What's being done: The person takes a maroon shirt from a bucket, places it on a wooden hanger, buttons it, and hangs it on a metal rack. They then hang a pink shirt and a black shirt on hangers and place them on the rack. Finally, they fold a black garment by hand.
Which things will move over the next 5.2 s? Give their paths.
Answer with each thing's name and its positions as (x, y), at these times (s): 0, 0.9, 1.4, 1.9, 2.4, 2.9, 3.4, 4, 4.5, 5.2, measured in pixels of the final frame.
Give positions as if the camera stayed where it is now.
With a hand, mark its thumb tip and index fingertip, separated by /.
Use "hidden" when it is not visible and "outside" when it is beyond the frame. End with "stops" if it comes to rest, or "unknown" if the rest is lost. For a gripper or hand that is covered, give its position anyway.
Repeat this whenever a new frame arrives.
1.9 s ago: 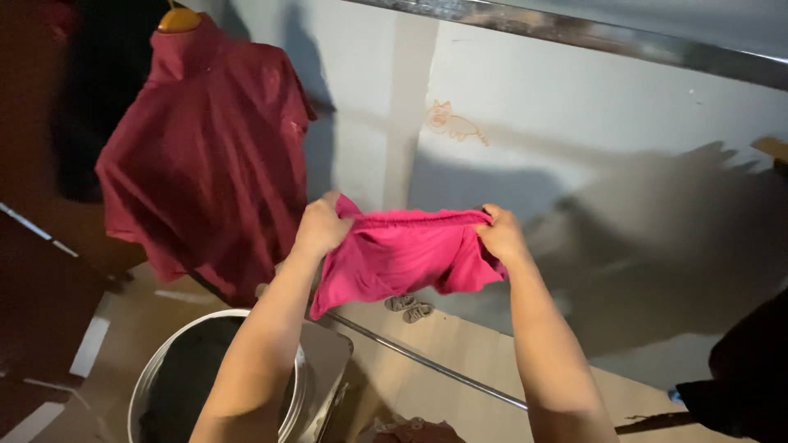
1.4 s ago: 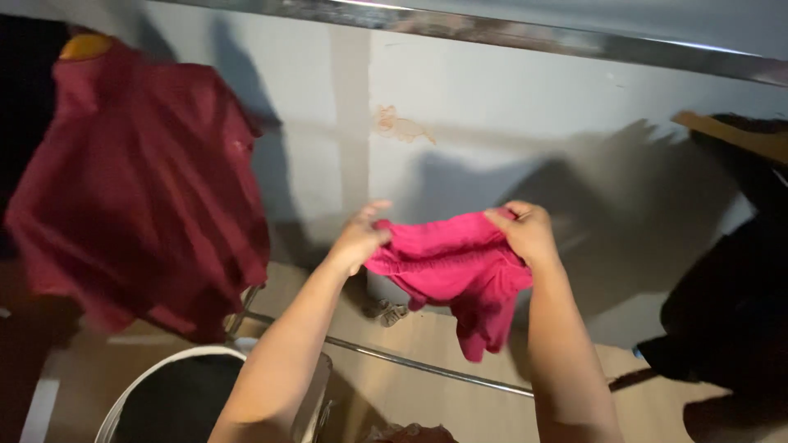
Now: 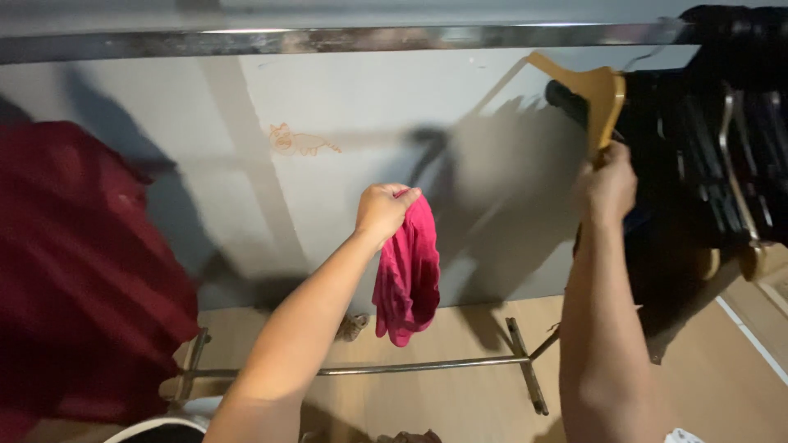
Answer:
pink shorts: (409, 268) (399, 270) (400, 253) (409, 281) (414, 280) (376, 300) (367, 283) (333, 290) (323, 304) (247, 278)
wooden hanger: (600, 96) (544, 209) (484, 210) (445, 218) (423, 213) (365, 202) (337, 212) (318, 208) (285, 223) (147, 145)
left hand: (419, 192)/(416, 197) (416, 176)/(411, 187) (405, 158)/(406, 169) (315, 179)/(310, 187) (358, 257)/(348, 247) (310, 254)/(296, 252) (284, 267)/(273, 268) (249, 243)/(233, 222) (256, 260)/(252, 238) (150, 239)/(108, 215)
right hand: (587, 167)/(601, 150) (536, 225)/(517, 232) (487, 227)/(456, 232) (452, 224)/(467, 221) (430, 225)/(453, 220) (454, 230)/(451, 215) (431, 202)/(433, 185) (388, 228)/(399, 239) (362, 243)/(359, 237) (219, 235)/(209, 199)

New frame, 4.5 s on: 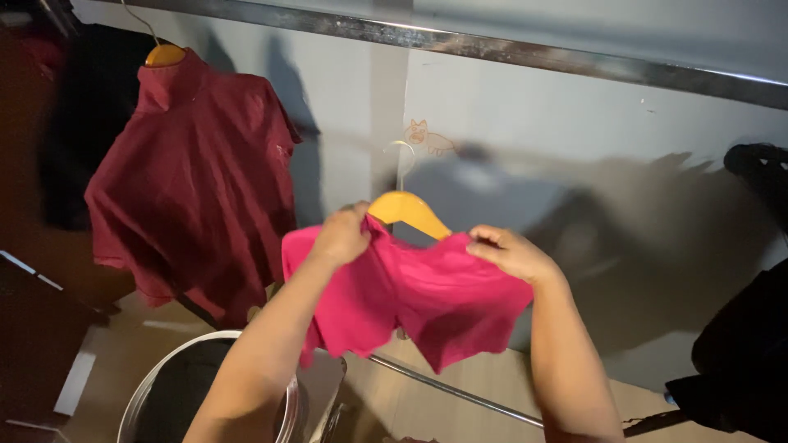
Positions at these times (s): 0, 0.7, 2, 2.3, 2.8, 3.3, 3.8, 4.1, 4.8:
pink shorts: (412, 293) (359, 245) (245, 215) (244, 205) (249, 202) (242, 206) (257, 195) stops
wooden hanger: (403, 208) (325, 109) (235, 84) stops
black garment with white tag: hidden hidden (129, 404) (129, 404) (129, 404) outside outside (204, 414) (344, 344)
left hand: (368, 232)/(370, 212) (304, 185)/(281, 157) (219, 207)/(241, 213) (220, 242)/(232, 249) (255, 353)/(240, 334) (231, 391)/(231, 390) (281, 328)/(280, 328) (306, 360)/(252, 327) (288, 299)/(300, 305)
right hand: (469, 249)/(467, 243) (357, 199)/(359, 167) (220, 154)/(237, 135) (262, 201)/(265, 185) (259, 323)/(247, 315) (263, 364)/(257, 347) (271, 370)/(272, 342) (329, 285)/(320, 272) (432, 235)/(416, 229)

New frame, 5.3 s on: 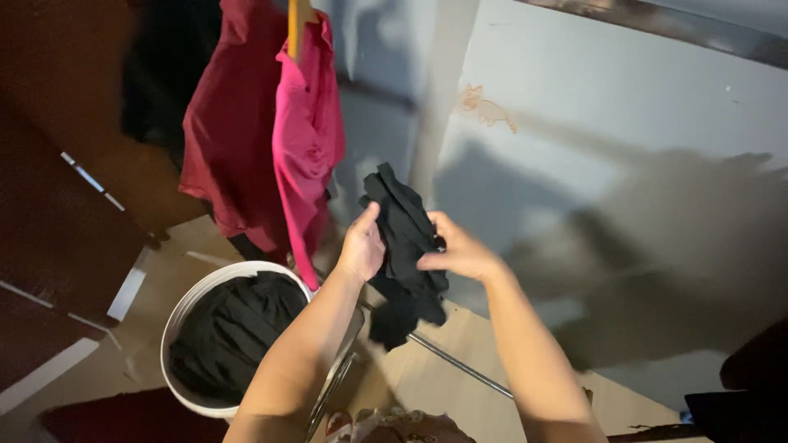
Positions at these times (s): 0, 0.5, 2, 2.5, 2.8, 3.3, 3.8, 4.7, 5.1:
black garment with white tag: (404, 256) (430, 261) (425, 245) (420, 249) (412, 250) (402, 243) (409, 260) (415, 250) (436, 255)
left hand: (383, 193)/(390, 191) (414, 223)/(414, 216) (394, 217)/(384, 228) (436, 221)/(430, 220) (412, 261)/(399, 245) (407, 216)/(414, 226) (395, 221)/(384, 208) (431, 221)/(430, 219) (436, 236)/(438, 237)
right hand: (416, 264)/(419, 222) (451, 201)/(450, 218) (499, 192)/(493, 189) (426, 248)/(431, 236) (446, 224)/(443, 221) (440, 226)/(447, 225) (466, 222)/(463, 219) (441, 234)/(445, 245) (459, 215)/(454, 217)

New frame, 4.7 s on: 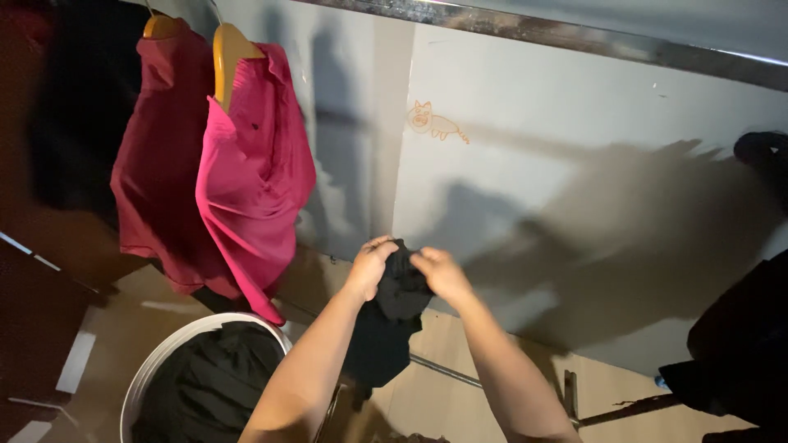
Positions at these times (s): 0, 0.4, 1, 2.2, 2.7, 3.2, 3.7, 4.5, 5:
black garment with white tag: (392, 308) (414, 306) (441, 304) (389, 308) (397, 289) (396, 284) (402, 284) (390, 282) (391, 276)
left hand: (401, 245)/(400, 242) (409, 261)/(410, 262) (419, 267)/(414, 260) (381, 255)/(377, 249) (372, 257)/(365, 258) (390, 239)/(386, 236) (388, 227)/(392, 225) (389, 220)/(385, 241) (359, 224)/(365, 227)
right hand: (413, 257)/(419, 267) (428, 236)/(424, 238) (480, 250)/(475, 253) (415, 278)/(415, 288) (433, 223)/(436, 223) (433, 225)/(433, 225) (403, 239)/(403, 238) (418, 220)/(417, 221) (424, 247)/(433, 231)

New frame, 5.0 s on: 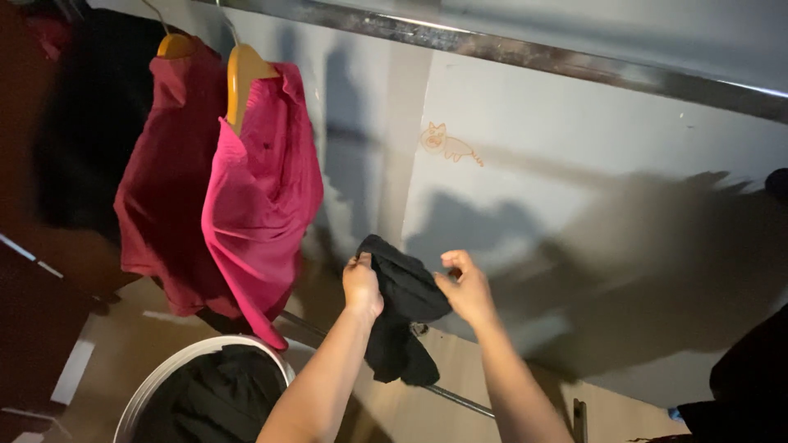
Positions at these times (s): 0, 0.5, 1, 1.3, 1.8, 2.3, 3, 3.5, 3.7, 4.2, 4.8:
black garment with white tag: (400, 305) (407, 317) (405, 327) (409, 313) (410, 318) (411, 318) (406, 314) (405, 328) (407, 322) (416, 307) (402, 322)
left hand: (369, 249)/(375, 252) (424, 287)/(400, 269) (421, 276)/(393, 265) (394, 271)/(388, 271) (394, 261)/(399, 257) (393, 250)/(388, 260) (393, 259)/(399, 265) (411, 270)/(414, 275) (422, 292)/(411, 267) (422, 267)/(420, 275) (386, 257)/(396, 252)
right hand: (436, 277)/(446, 261) (438, 249)/(437, 255) (443, 250)/(440, 261) (448, 250)/(443, 247) (425, 262)/(430, 263) (466, 238)/(471, 241) (469, 240)/(476, 235) (430, 297)/(422, 285) (449, 268)/(445, 266) (469, 263)/(470, 242) (426, 272)/(428, 272)

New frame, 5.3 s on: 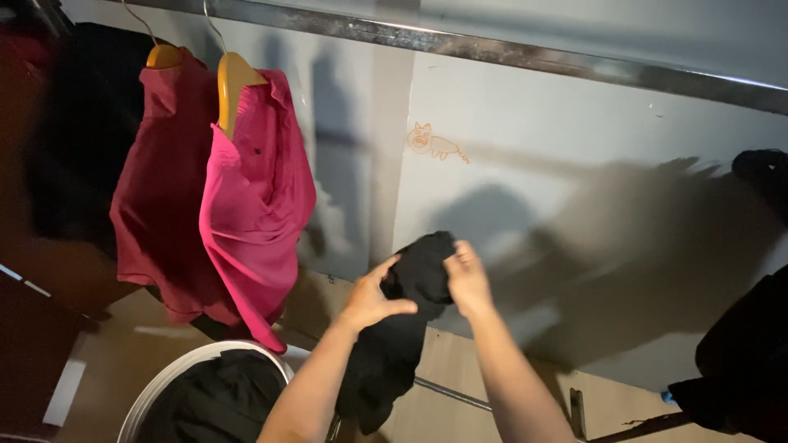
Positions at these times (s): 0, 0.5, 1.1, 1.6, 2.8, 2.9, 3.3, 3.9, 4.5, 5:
black garment with white tag: (396, 322) (378, 283) (395, 305) (399, 310) (399, 316) (397, 318) (402, 313) (389, 311) (418, 297) (435, 288)
left hand: (413, 311)/(396, 257) (347, 266)/(349, 256) (381, 257)/(388, 260) (415, 279)/(402, 264) (382, 257)/(392, 263) (386, 254)/(395, 263) (384, 262)/(376, 248) (386, 241)/(386, 232) (404, 317)/(379, 281) (381, 303)/(387, 293)
right hand: (443, 248)/(441, 250) (461, 262)/(468, 261) (422, 268)/(418, 262) (437, 263)/(436, 256) (417, 271)/(418, 266) (402, 302)/(423, 297) (465, 246)/(465, 254) (409, 289)/(432, 240) (452, 222)/(439, 227) (502, 223)/(468, 216)

